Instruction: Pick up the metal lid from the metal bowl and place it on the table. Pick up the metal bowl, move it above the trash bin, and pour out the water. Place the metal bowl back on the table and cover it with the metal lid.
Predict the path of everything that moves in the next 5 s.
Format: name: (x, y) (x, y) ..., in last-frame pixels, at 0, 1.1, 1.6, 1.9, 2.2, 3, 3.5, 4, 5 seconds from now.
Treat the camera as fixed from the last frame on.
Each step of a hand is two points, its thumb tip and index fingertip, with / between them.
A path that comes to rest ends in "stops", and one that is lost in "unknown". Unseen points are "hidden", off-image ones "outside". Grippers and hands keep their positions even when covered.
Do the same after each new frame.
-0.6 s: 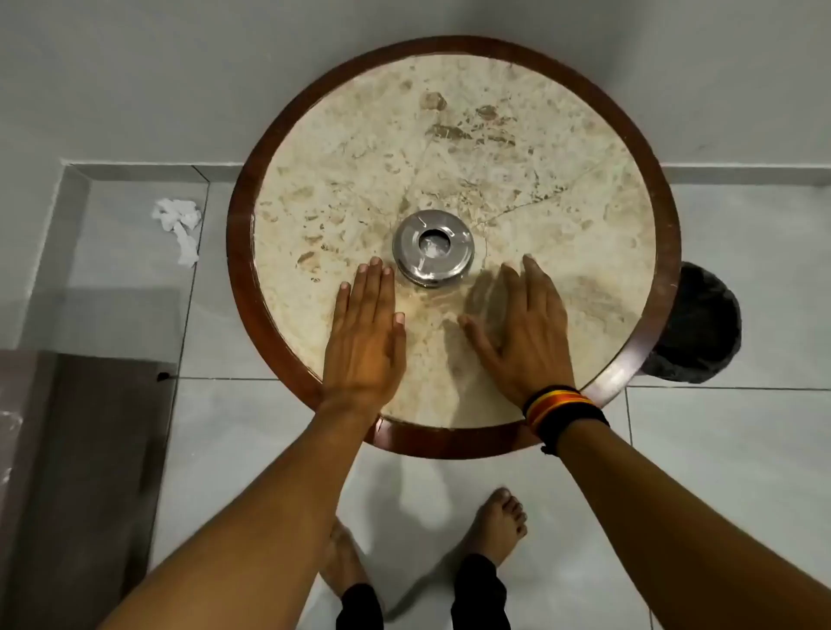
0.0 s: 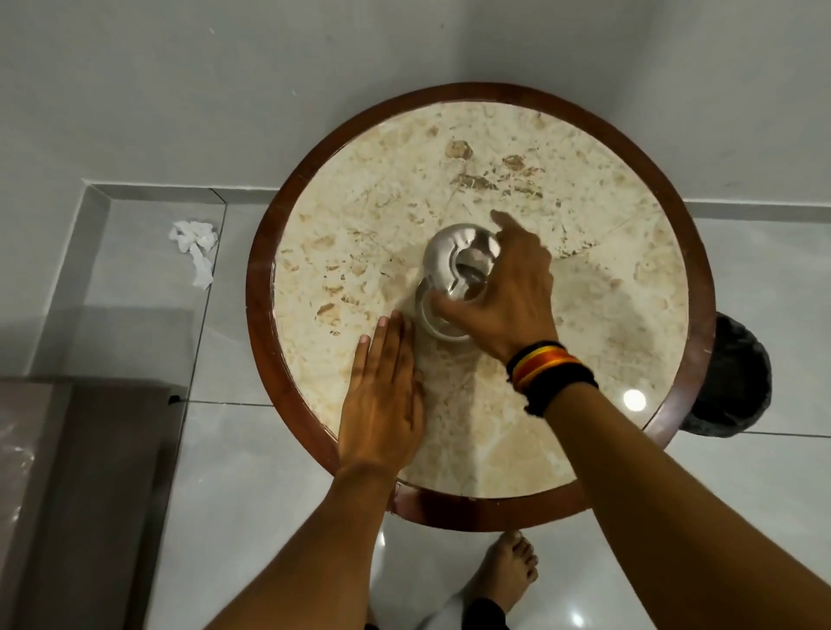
metal lid with center hole: (464, 261) (497, 222) (497, 222) (497, 222) (497, 222) (497, 222) (497, 222) (490, 216) (487, 236)
shallow metal bowl: (449, 309) (533, 295) (811, 355) (759, 377) (748, 386) (767, 317) (484, 314) (483, 323) (483, 323)
left hand: (416, 372)/(402, 325) (418, 374)/(408, 324) (440, 342)/(431, 292) (436, 335)/(415, 292) (439, 336)/(411, 298) (435, 341)/(426, 290) (422, 336)/(413, 290) stops
right hand: (432, 289)/(495, 219) (542, 344)/(537, 332) (829, 383)/(816, 383) (763, 399)/(767, 395) (746, 411)/(752, 403) (773, 348)/(768, 349) (505, 362)/(501, 354) (470, 236)/(514, 187) (457, 255)/(496, 187)

